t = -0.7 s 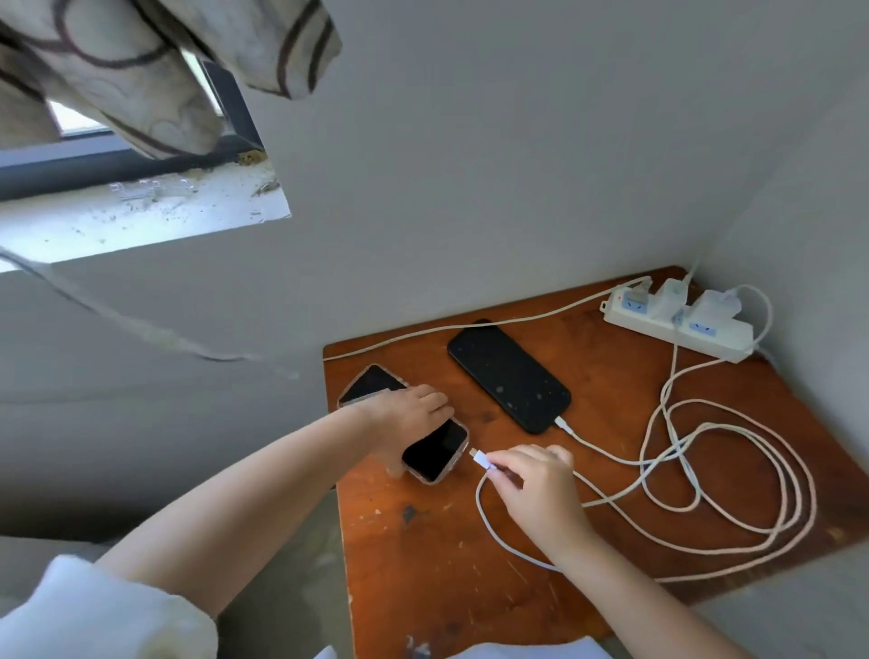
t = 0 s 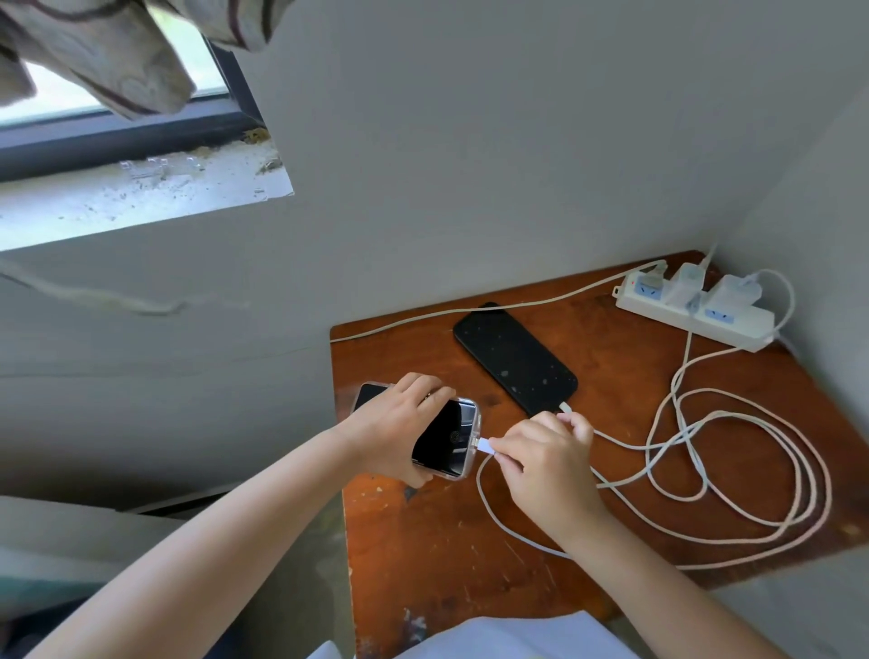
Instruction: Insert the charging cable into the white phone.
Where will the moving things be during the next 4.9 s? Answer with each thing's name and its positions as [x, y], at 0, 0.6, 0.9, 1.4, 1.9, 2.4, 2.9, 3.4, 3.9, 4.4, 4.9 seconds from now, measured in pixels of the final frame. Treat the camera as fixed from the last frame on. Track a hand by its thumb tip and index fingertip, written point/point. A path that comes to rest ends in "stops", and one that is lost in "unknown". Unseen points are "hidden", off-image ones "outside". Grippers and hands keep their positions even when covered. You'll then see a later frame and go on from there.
phone in a clear case: [415, 431] [424, 436] [425, 440] [426, 442] [424, 410] [422, 391] stops
white charging cable: [486, 446] [492, 449] [494, 463] [495, 468] [481, 454] [464, 444] stops
left hand: [439, 470]/[459, 385] [450, 474]/[469, 389] [455, 478]/[474, 395] [456, 480]/[477, 403] [426, 445]/[475, 389] [413, 426]/[473, 385] [428, 440]/[474, 384] [435, 462]/[388, 415] stops
right hand: [501, 464]/[496, 453] [507, 464]/[501, 455] [507, 488]/[504, 466] [508, 490]/[502, 470] [507, 493]/[517, 477] [511, 452]/[510, 444] [522, 442]/[519, 461] [516, 469]/[519, 441] [516, 467]/[518, 442] [517, 464]/[518, 438] [512, 460]/[513, 428]

